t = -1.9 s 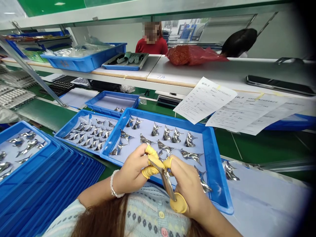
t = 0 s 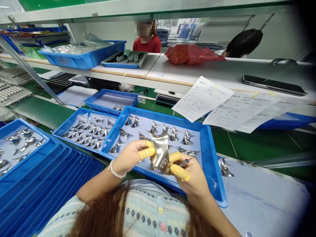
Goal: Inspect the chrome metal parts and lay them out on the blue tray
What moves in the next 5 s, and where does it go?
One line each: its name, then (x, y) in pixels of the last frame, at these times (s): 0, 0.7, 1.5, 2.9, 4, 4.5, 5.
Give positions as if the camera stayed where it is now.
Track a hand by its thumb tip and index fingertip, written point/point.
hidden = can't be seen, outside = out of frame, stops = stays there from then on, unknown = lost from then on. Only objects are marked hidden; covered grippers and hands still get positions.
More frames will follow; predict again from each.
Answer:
chrome metal part: (160, 151) (163, 149) (160, 166) (127, 152) (131, 154) (131, 154) hidden
chrome metal part: (117, 145) (117, 145) (117, 145) hidden hidden (123, 143) (160, 166)
left hand: (157, 151)/(151, 157) (152, 149)/(159, 148) (153, 168)/(155, 169) (132, 147)/(131, 144) (127, 140)/(126, 136) (127, 142)/(128, 141) (159, 163)/(165, 155)
right hand: (170, 167)/(167, 166) (171, 156)/(167, 159) (180, 168)/(159, 165) (170, 161)/(166, 160) (166, 163)/(163, 163) unknown

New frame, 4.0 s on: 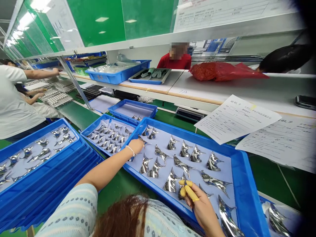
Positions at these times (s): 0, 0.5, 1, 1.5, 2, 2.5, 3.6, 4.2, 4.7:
chrome metal part: hidden (139, 153) (177, 188) (191, 188) (194, 187) (180, 178) (183, 182) (182, 182) (186, 187)
left hand: (143, 150)/(142, 146) (143, 153)/(144, 152) (179, 183)/(186, 176) (181, 193)/(179, 189) (181, 197)/(179, 192) (177, 174)/(172, 173) (176, 171)/(171, 176) (177, 179)/(173, 177) (182, 181)/(178, 178)

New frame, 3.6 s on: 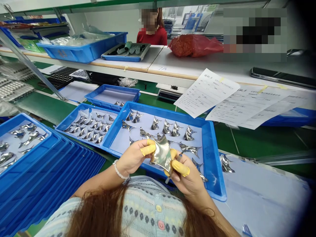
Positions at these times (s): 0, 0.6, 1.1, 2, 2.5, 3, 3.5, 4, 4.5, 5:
chrome metal part: (162, 155) (162, 154) (165, 158) (171, 157) (187, 160) (257, 165) (242, 168) (232, 165) (236, 165) (245, 171)
left hand: (157, 147)/(153, 152) (158, 153)/(155, 152) (162, 153)/(159, 152) (167, 155)/(164, 154) (185, 160)/(179, 156) (182, 166)/(180, 159) (181, 169)/(177, 168) (180, 168)/(175, 168) (177, 168)/(174, 170) (179, 168)/(174, 171)
right hand: (171, 157)/(169, 163) (168, 170)/(169, 166) (166, 176)/(171, 165) (180, 175)/(179, 166) (200, 182)/(194, 169) (255, 170)/(254, 169) (239, 171)/(242, 170) (233, 167)/(235, 167) (237, 167)/(239, 166) (251, 174)/(255, 175)

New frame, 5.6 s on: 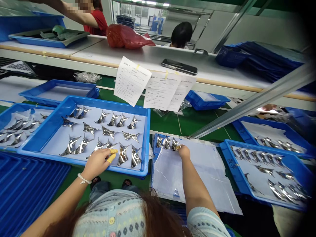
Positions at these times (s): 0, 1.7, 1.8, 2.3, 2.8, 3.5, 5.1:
chrome metal part: (176, 145) hidden (167, 144) stops
chrome metal part: (130, 136) (60, 130) (69, 131) (72, 145) (65, 140) (60, 143) (58, 142)
thin metal hand tool: hidden hidden hidden hidden (70, 148) (71, 156) hidden
left hand: (114, 155)/(114, 157) (29, 131)/(58, 136) (20, 133)/(50, 139) (27, 154)/(48, 153) (54, 136)/(56, 147) (38, 137)/(53, 144) (65, 138)/(62, 137)

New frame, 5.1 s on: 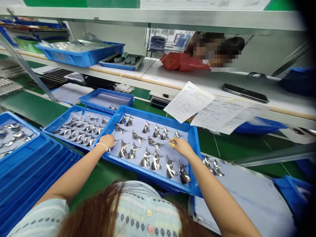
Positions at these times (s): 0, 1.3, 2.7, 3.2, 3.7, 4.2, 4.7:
chrome metal part: (155, 144) (170, 103) (166, 156) (171, 155) (168, 153) (165, 157) (163, 159)
thin metal hand tool: hidden hidden (182, 161) (189, 165) (177, 166) hidden hidden
left hand: (118, 141)/(115, 140) (220, 218)/(253, 205) (162, 161)/(158, 160) (163, 161)/(155, 162) (163, 152)/(161, 152) (159, 152)/(157, 155) (159, 152)/(157, 156)
right hand: (169, 144)/(170, 143) (166, 104)/(168, 103) (172, 163)/(169, 162) (170, 163)/(170, 164) (165, 163)/(167, 165) (171, 148)/(163, 146) (170, 152)/(162, 150)

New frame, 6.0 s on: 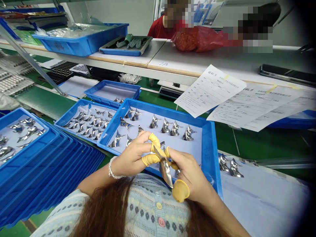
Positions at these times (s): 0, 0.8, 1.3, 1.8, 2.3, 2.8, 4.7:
chrome metal part: (165, 168) (163, 171) (164, 170) (164, 171) (163, 168) (165, 171) (165, 156)
left hand: (162, 160)/(162, 161) (162, 162)/(163, 163) (161, 162)/(161, 162) (162, 163)/(161, 162) (160, 160)/(162, 159) (161, 162)/(162, 161) (158, 163)/(153, 165)
right hand: (165, 181)/(171, 173) (168, 195)/(170, 176) (178, 204)/(172, 177) (172, 198)/(172, 180) (170, 195)/(174, 184) (173, 201)/(172, 180) (194, 154)/(195, 136)

